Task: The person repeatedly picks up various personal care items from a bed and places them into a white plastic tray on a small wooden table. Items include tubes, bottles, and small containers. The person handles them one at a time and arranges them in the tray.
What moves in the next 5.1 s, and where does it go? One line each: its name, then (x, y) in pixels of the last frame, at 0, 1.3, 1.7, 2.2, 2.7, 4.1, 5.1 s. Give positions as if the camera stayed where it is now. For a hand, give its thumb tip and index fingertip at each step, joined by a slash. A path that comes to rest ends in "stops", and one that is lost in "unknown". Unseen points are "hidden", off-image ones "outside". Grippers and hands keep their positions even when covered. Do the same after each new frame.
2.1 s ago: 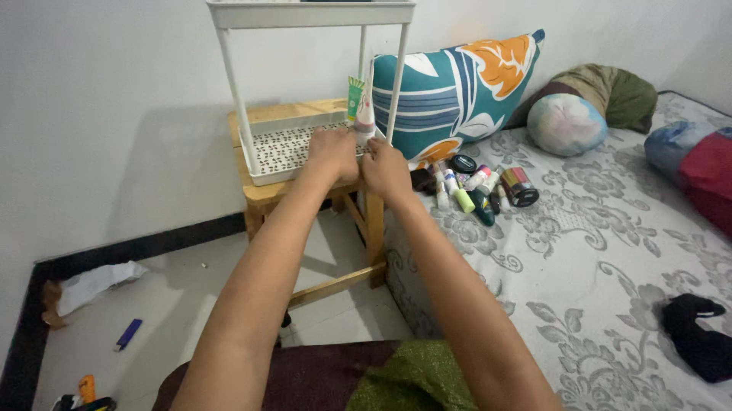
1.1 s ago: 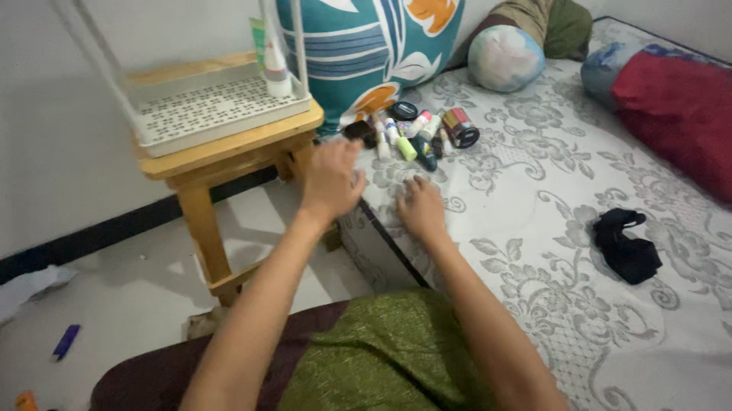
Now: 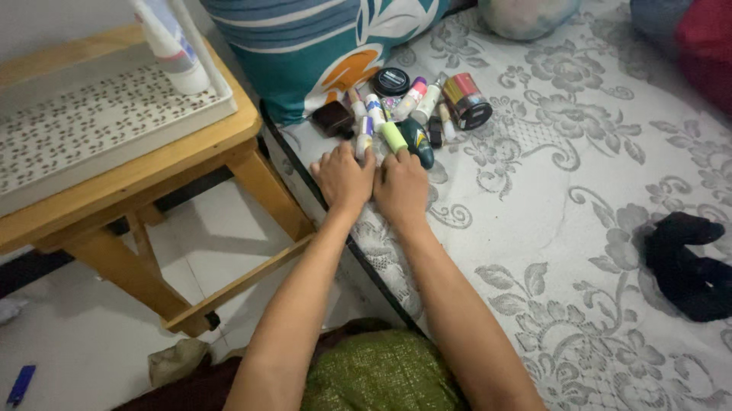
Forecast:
blue roll-on deodorant with white cap: (364, 138) (359, 173) (187, 70) (200, 50) (191, 41) (192, 68) (192, 68)
left hand: (370, 148)/(353, 156) (265, 185)/(258, 161) (222, 141)/(179, 111) (213, 132)/(188, 109) (221, 131)/(193, 98) (377, 168)/(378, 170) (363, 167)/(363, 162)
right hand: (379, 170)/(385, 167) (353, 177)/(367, 145) (189, 92)/(173, 24) (201, 70)/(194, 24) (199, 73)/(180, 6) (387, 175)/(389, 170) (383, 160)/(403, 143)

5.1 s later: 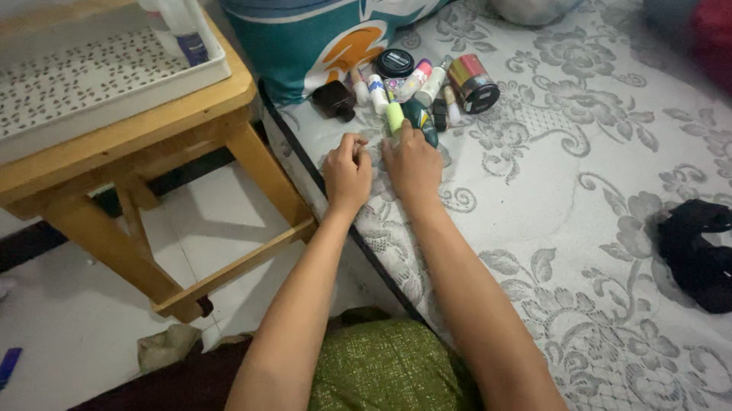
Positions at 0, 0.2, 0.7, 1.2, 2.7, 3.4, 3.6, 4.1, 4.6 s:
lime green bottle: (395, 118) (392, 118) (394, 120) (387, 136) (208, 25) (162, 24) (160, 40) stops
left hand: (364, 148)/(364, 142) (365, 151)/(366, 145) (366, 148)/(366, 140) (360, 141)/(362, 116) (216, 119)/(165, 64) (214, 132)/(149, 41) (218, 131)/(146, 39) (324, 163)/(319, 121) (386, 157)/(380, 137)
right hand: (385, 141)/(406, 124) (385, 138)/(403, 136) (380, 137)/(400, 142) (383, 144)/(401, 137) (219, 52)/outside (172, 48)/(163, 2) (195, 79)/(171, 23) (391, 179)/(411, 147) (392, 158)/(406, 161)

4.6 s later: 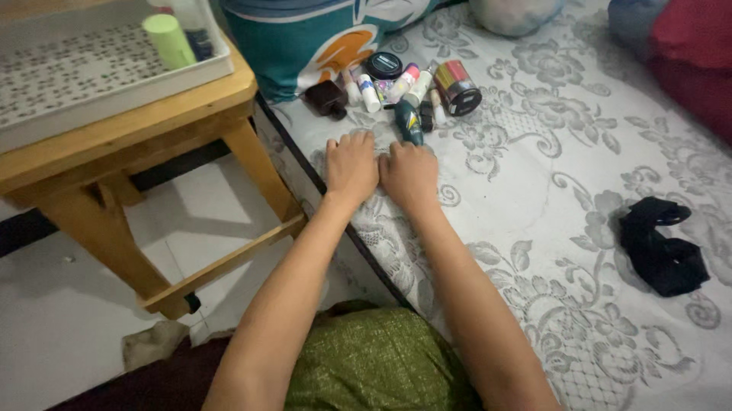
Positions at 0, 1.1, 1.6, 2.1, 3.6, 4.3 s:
dark teal bottle: (408, 121) (408, 127) (380, 138) (387, 162) outside outside
left hand: (375, 156)/(369, 136) (378, 147)/(369, 129) (376, 153)/(369, 129) (373, 180)/(366, 142) (181, 114)/(132, 64) (185, 124)/(118, 62)
right hand: (381, 157)/(394, 160) (416, 127)/(426, 119) (363, 148)/(380, 124) (373, 156)/(390, 144) (111, 17)/outside (148, 1)/outside

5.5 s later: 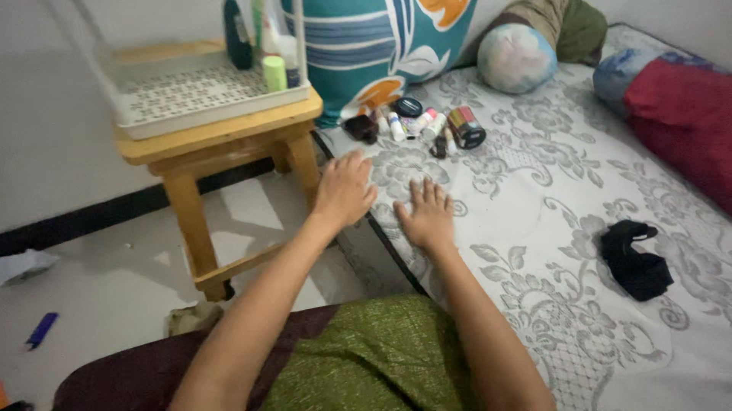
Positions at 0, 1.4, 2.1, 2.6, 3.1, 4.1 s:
dark brown square perfume bottle: (360, 128) (367, 139) (385, 165) (389, 166) (392, 193) (243, 65)
left hand: (375, 187)/(369, 160) (383, 153)/(350, 125) (376, 165)/(369, 151) (383, 169)/(371, 148) (352, 200)/(341, 188) (261, 135)/(237, 106)
right hand: (396, 205)/(415, 179) (385, 177)/(399, 161) (374, 176)/(394, 150) (378, 176)/(401, 150) (377, 200)/(398, 177) (256, 93)/(241, 35)

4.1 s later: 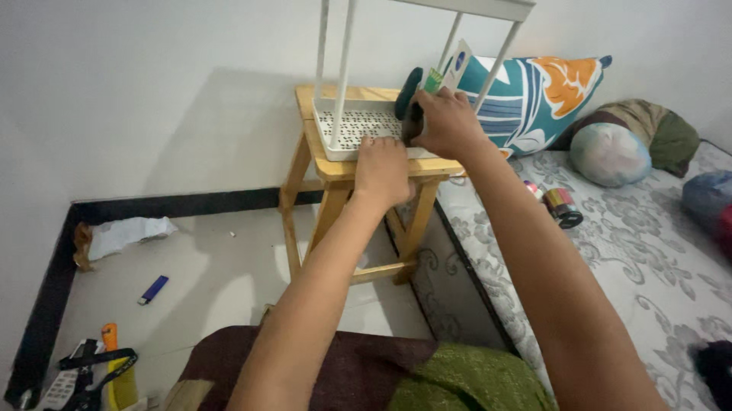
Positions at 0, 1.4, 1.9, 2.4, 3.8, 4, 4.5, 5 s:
small black rectangular bottle: (541, 223) (541, 223) (541, 223) (541, 223) (536, 230) (526, 233) (513, 233) (502, 233)
left hand: (406, 179)/(395, 151) (409, 174)/(394, 132) (482, 219)/(475, 205) (487, 251)/(479, 223) (496, 236)/(494, 221) (490, 233)/(493, 217) (488, 239)/(488, 222) (491, 242)/(488, 220)
right hand: (414, 144)/(419, 99) (429, 187)/(426, 156) (493, 273)/(514, 254) (489, 252)/(504, 236) (525, 240)/(533, 237) (510, 244)/(513, 240) (508, 246)/(523, 224) (505, 237)/(520, 234)

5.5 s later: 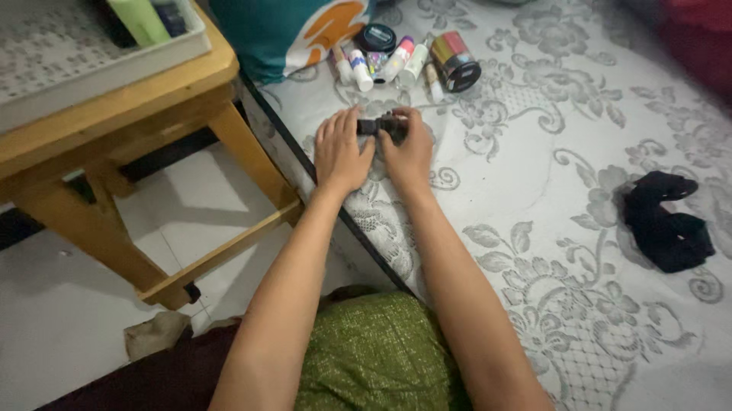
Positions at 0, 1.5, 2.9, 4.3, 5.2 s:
small black rectangular bottle: (381, 127) (65, 10) (80, 41) (80, 41) hidden
left hand: (374, 135)/(358, 101) (140, 128)/(50, 68) (141, 137)/(61, 25) (368, 152)/(357, 118) (373, 92)/(357, 62)
right hand: (382, 131)/(395, 111) (94, 22)/outside (168, 101)/(105, 20) (373, 157)/(388, 126) (369, 137)/(379, 108)

